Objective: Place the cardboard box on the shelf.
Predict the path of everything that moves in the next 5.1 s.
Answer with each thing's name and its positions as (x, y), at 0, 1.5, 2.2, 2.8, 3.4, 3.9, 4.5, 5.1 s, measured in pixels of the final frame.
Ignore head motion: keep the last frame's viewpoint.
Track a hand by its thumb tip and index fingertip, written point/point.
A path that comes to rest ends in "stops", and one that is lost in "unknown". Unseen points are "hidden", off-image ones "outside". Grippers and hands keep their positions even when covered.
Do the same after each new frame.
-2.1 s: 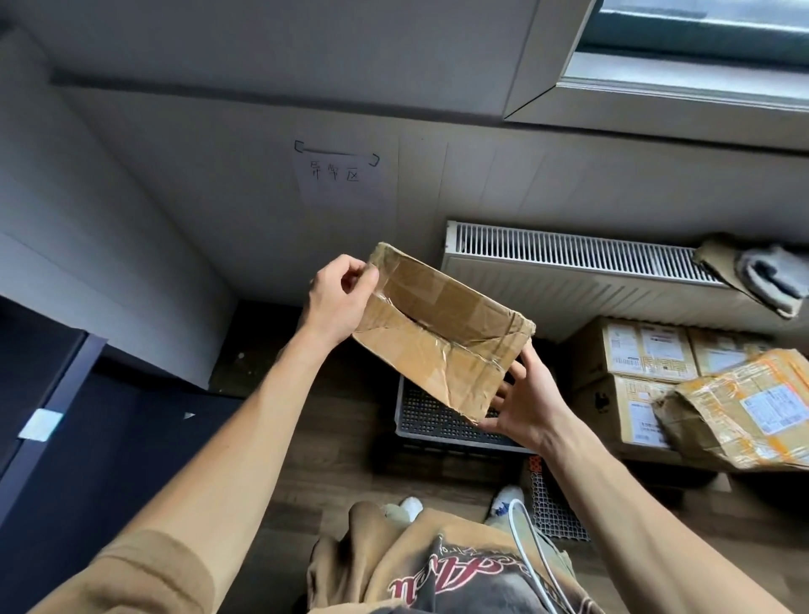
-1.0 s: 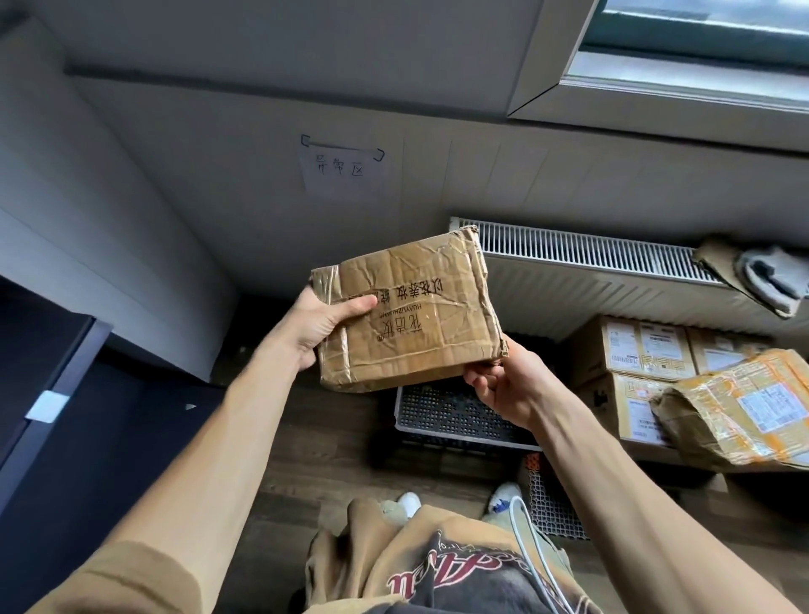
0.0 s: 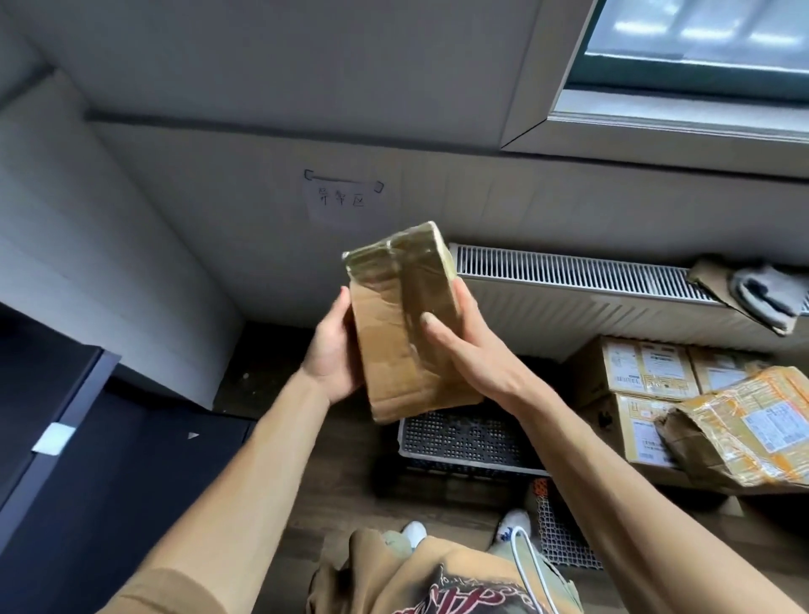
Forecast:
small taped cardboard box: (407, 324) (408, 306) (356, 337) outside hidden hidden hidden hidden
left hand: (350, 289)/(397, 299) (307, 261)/(375, 273) (264, 338)/(289, 343) outside unknown
right hand: (421, 318)/(428, 290) (427, 236)/(437, 234) (395, 286)/(360, 304) outside unknown

